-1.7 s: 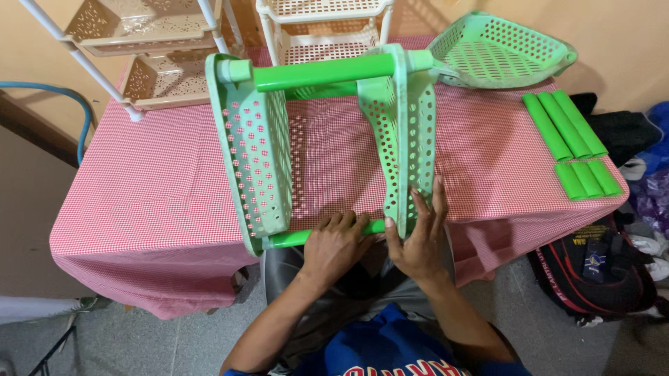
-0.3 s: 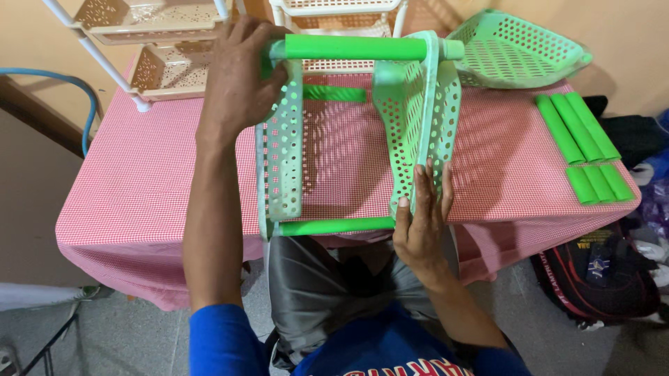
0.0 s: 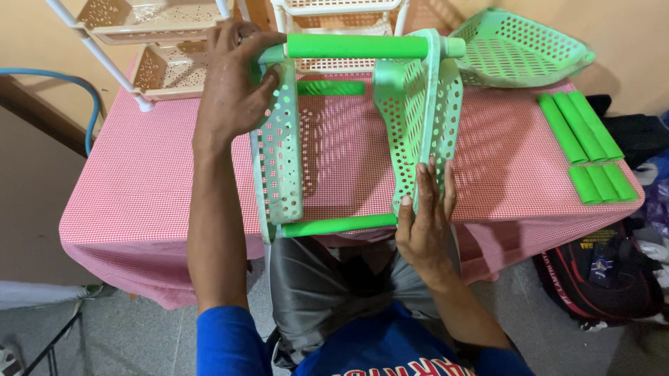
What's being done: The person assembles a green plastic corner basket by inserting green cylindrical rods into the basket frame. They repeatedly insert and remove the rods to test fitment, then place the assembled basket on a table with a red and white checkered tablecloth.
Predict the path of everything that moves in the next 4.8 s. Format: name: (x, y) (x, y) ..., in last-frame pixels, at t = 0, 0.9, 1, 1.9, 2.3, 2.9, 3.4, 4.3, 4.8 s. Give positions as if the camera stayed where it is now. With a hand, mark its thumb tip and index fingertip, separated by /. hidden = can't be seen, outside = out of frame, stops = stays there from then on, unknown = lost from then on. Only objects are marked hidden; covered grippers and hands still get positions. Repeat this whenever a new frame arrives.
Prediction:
green corner basket with three rods attached: (280, 146) (283, 149) (283, 150) (284, 142) (288, 150) (279, 101) (275, 102) (281, 132) (273, 134)
green perforated corner basket: (420, 123) (417, 123) (418, 124) (422, 119) (424, 116) (427, 115) (431, 115) (426, 118) (426, 117)
left hand: (278, 73)/(283, 42) (302, 71)/(293, 42) (303, 69)/(296, 45) (285, 42)/(279, 23) (388, 51)/(377, 15) (415, 56)/(417, 20) (426, 53)/(414, 20) (310, 54)/(304, 33) (287, 52)/(282, 37)

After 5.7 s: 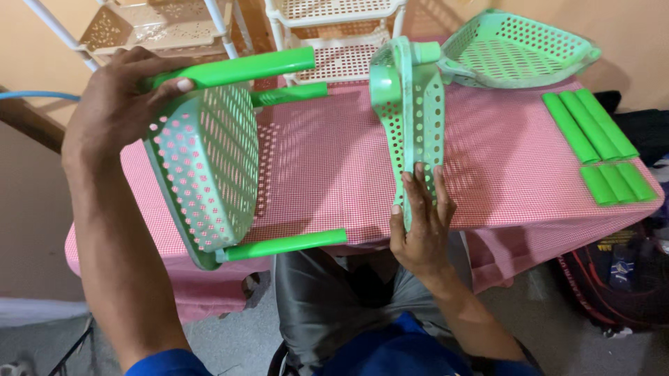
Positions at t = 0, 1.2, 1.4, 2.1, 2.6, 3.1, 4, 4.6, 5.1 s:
green perforated corner basket: (411, 125) (405, 128) (404, 127) (409, 145) (434, 157) (426, 177) (375, 166) (377, 162) (382, 158)
left hand: (189, 90)/(187, 62) (208, 153)/(201, 156) (214, 153)/(202, 163) (374, 169)/(354, 132) (384, 135)/(369, 91) (365, 145)/(369, 136) (329, 201)/(336, 194) (316, 192)/(313, 178) (308, 174)/(285, 158)
right hand: (397, 206)/(408, 175) (389, 210)/(399, 180) (387, 211)/(396, 180) (419, 223)/(426, 197) (468, 241)/(486, 238) (489, 241)/(501, 235) (455, 195)/(453, 169) (452, 198)/(446, 172) (448, 194)/(446, 170)

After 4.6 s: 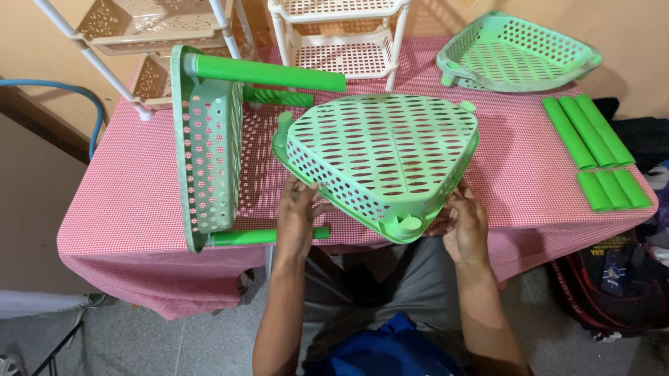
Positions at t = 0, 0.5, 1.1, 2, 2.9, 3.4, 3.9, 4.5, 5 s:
green perforated corner basket: (379, 157) (384, 153) (387, 153) (393, 143) (398, 136) (396, 139) (403, 134) (386, 145) (384, 148)
left hand: (317, 185)/(314, 171) (310, 167)/(286, 150) (396, 293)/(394, 281) (366, 180)/(351, 159) (378, 197)/(357, 144) (377, 202)/(363, 150) (348, 154)/(300, 124) (337, 157)/(293, 134) (335, 161)/(291, 136)
right hand: (453, 195)/(448, 169) (449, 191)/(448, 167) (451, 186)/(442, 169) (455, 185)/(455, 163) (466, 182)/(463, 159) (465, 159)/(481, 139) (461, 164)/(480, 140) (450, 171)/(476, 139) (417, 157)/(439, 94)

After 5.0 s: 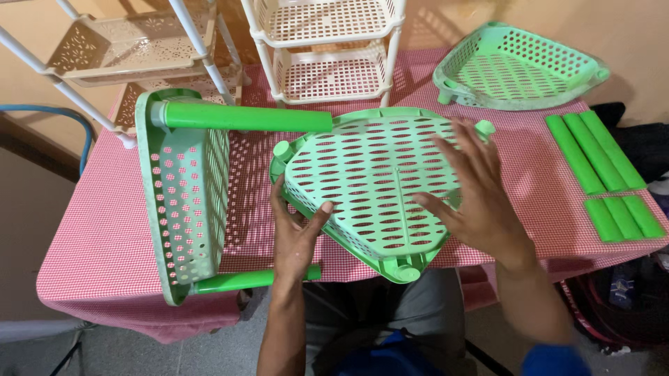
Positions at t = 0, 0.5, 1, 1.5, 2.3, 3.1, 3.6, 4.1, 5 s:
green corner basket with three rods attached: (188, 194) (188, 194) (188, 194) (188, 194) (181, 214) (142, 202) (156, 198) (159, 192) (159, 192)
green perforated corner basket: (382, 187) (385, 192) (409, 181) (465, 142) (438, 172) (426, 175) (405, 190) (391, 187) (359, 181)
left hand: (330, 205)/(283, 175) (327, 208)/(287, 178) (337, 213)/(296, 175) (314, 207)/(280, 173) (228, 162)/(245, 149) (157, 107)/(189, 110) (211, 124)/(217, 113) (285, 187)/(274, 166) (272, 210)/(261, 200)
right hand: (416, 202)/(438, 137) (397, 146)/(406, 108) (443, 143)/(452, 100) (478, 168)/(518, 115) (448, 204)/(471, 178) (434, 212)/(454, 186) (419, 231)/(433, 215) (411, 234)/(428, 228) (400, 241)/(410, 187)

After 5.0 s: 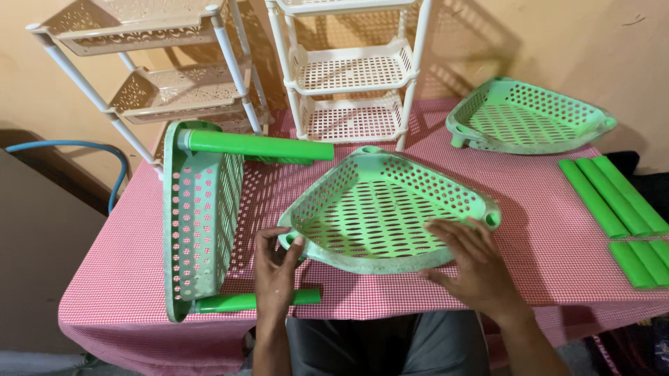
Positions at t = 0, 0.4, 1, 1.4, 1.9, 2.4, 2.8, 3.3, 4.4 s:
green perforated corner basket: (382, 216) (385, 217) (384, 218) (386, 216) (389, 217) (382, 219) (387, 211) (387, 218) (396, 219)
left hand: (300, 239)/(290, 230) (289, 242)/(281, 231) (297, 234)/(281, 216) (308, 234)/(285, 214) (339, 273)/(321, 223) (327, 262)/(320, 246) (332, 262)/(323, 244) (346, 268)/(339, 244) (300, 233)/(312, 216)
right hand: (421, 275)/(430, 223) (485, 215)/(495, 191) (484, 220)/(484, 200) (484, 221)/(483, 199) (487, 221)/(483, 203) (457, 231)/(477, 197) (429, 265)/(419, 246) (416, 272)/(410, 250) (421, 292)/(425, 246)

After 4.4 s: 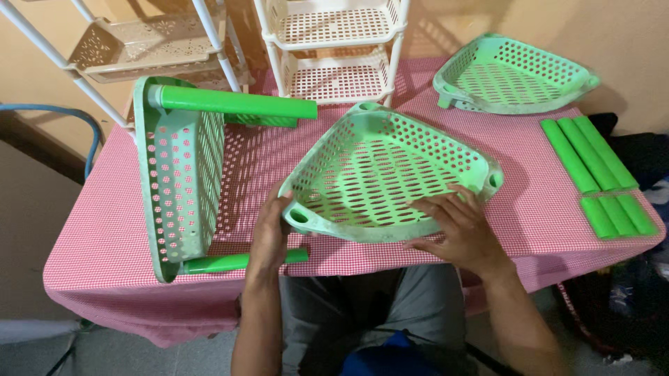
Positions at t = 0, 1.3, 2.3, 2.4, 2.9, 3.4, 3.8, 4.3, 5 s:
green perforated corner basket: (385, 178) (386, 173) (401, 148) (404, 147) (406, 198) (390, 183) (402, 185) (405, 196) (416, 159)
left hand: (287, 194)/(300, 177) (285, 190)/(268, 164) (323, 210)/(291, 179) (322, 209)/(292, 184) (306, 200)/(300, 193) (302, 194)/(293, 190) (293, 200)/(289, 187) (324, 200)/(336, 190) (352, 231)/(365, 208)
right hand: (409, 249)/(414, 203) (492, 188)/(507, 165) (500, 190)/(509, 161) (499, 190)/(510, 163) (489, 184)/(496, 168) (486, 192)/(467, 167) (478, 181)/(465, 170) (485, 174)/(469, 161) (526, 190)/(542, 151)

